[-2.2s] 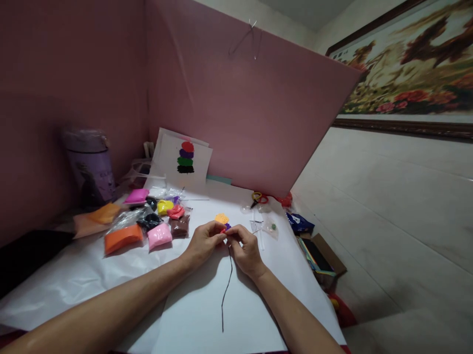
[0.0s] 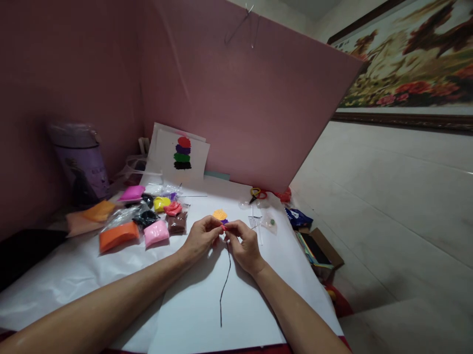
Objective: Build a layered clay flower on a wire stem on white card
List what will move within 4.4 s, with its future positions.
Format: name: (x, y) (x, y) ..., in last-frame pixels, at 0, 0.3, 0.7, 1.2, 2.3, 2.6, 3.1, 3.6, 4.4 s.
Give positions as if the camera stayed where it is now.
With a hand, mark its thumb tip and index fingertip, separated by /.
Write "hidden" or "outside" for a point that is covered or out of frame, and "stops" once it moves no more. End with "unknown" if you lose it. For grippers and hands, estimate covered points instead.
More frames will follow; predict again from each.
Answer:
left hand: (227, 227)/(222, 229) (225, 227)/(223, 228) (227, 229)/(224, 229) (227, 227)/(227, 227) (228, 223)/(226, 236) (229, 224)/(224, 234) (226, 221)/(221, 239) (228, 223)/(224, 236) (228, 224)/(223, 235)

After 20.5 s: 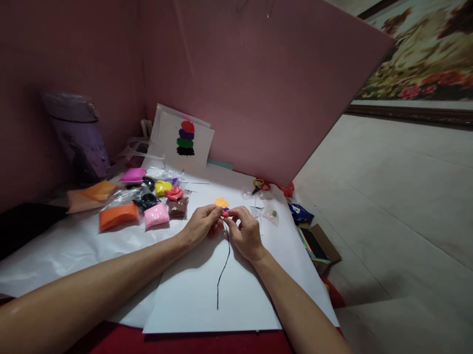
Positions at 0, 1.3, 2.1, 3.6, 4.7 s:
left hand: (226, 206)/(224, 219) (214, 201)/(216, 210) (212, 200)/(216, 210) (213, 199)/(216, 211) (210, 196)/(214, 206)

